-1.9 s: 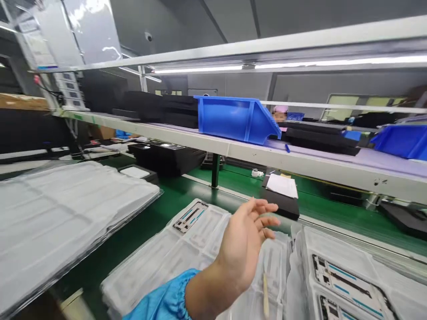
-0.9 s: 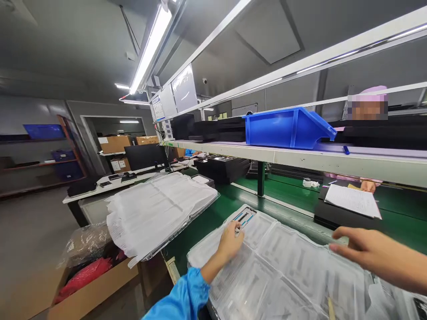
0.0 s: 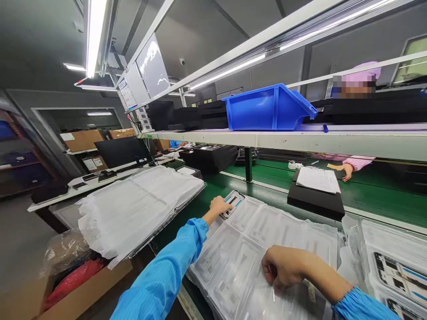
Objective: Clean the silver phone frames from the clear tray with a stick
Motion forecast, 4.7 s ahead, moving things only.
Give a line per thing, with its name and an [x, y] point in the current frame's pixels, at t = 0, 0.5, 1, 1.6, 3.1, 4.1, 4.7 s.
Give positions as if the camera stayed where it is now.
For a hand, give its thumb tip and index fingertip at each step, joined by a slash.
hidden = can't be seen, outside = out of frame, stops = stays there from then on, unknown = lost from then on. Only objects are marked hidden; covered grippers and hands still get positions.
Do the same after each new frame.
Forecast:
silver phone frame with blue strips: [227, 199] [226, 196] [266, 268] [269, 278] [254, 275] [256, 277] [246, 270]
right hand: [286, 298]/[272, 288] [286, 301]/[277, 294] [283, 269]/[280, 264] [267, 270]/[261, 267] [245, 275]/[246, 278] [283, 305]/[259, 269] [266, 288]/[255, 261]

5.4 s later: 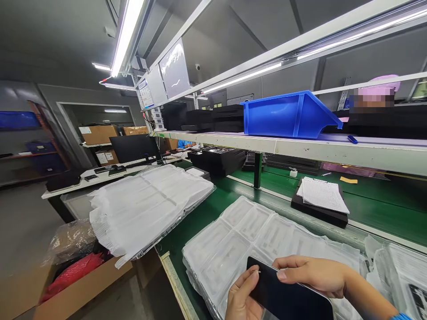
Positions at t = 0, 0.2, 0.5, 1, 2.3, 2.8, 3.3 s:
silver phone frame with blue strips: [288, 293] [283, 293] [267, 291] [278, 290] [264, 283] [258, 289] [262, 294]
right hand: [277, 278]/[274, 279] [270, 276]/[264, 264] [264, 272]/[257, 276] [269, 267]/[270, 271] [276, 291]/[268, 289] [273, 298]/[271, 307] [274, 310]/outside

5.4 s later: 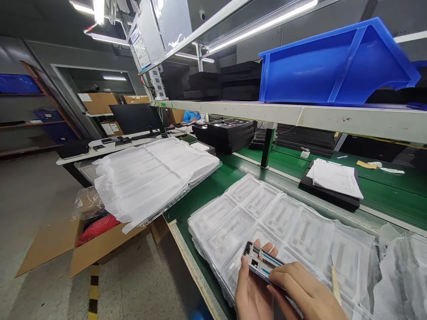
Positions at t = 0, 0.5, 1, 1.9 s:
silver phone frame with blue strips: [266, 266] [269, 270] [267, 266] [284, 265]
left hand: [243, 258]/[256, 244] [259, 270]/[259, 253] [246, 255]/[264, 247] [248, 247]/[258, 246]
right hand: [277, 284]/[268, 284] [274, 286]/[267, 283] [276, 284]/[267, 284] [331, 265]/[326, 258]

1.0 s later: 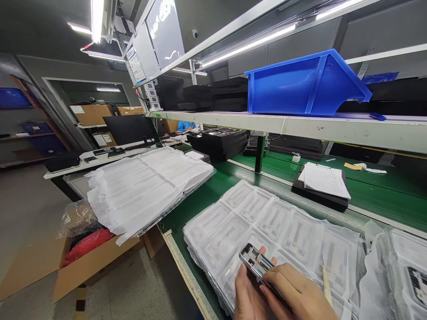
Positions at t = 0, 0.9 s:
silver phone frame with blue strips: [262, 268] [279, 268]
right hand: [269, 285]/[261, 286] [323, 265]/[319, 259]

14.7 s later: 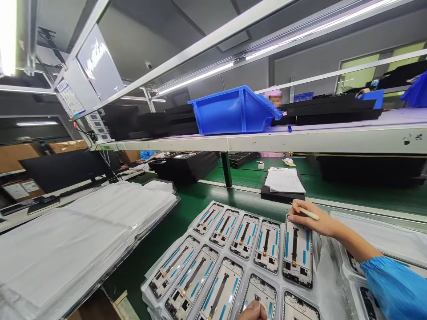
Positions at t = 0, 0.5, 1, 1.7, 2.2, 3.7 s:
pale wooden stick: [308, 213] [291, 223] [276, 231] [284, 238] hidden [250, 269]
silver phone frame with blue strips: [298, 250] [269, 256] [243, 261] [229, 246] [257, 251] [236, 270]

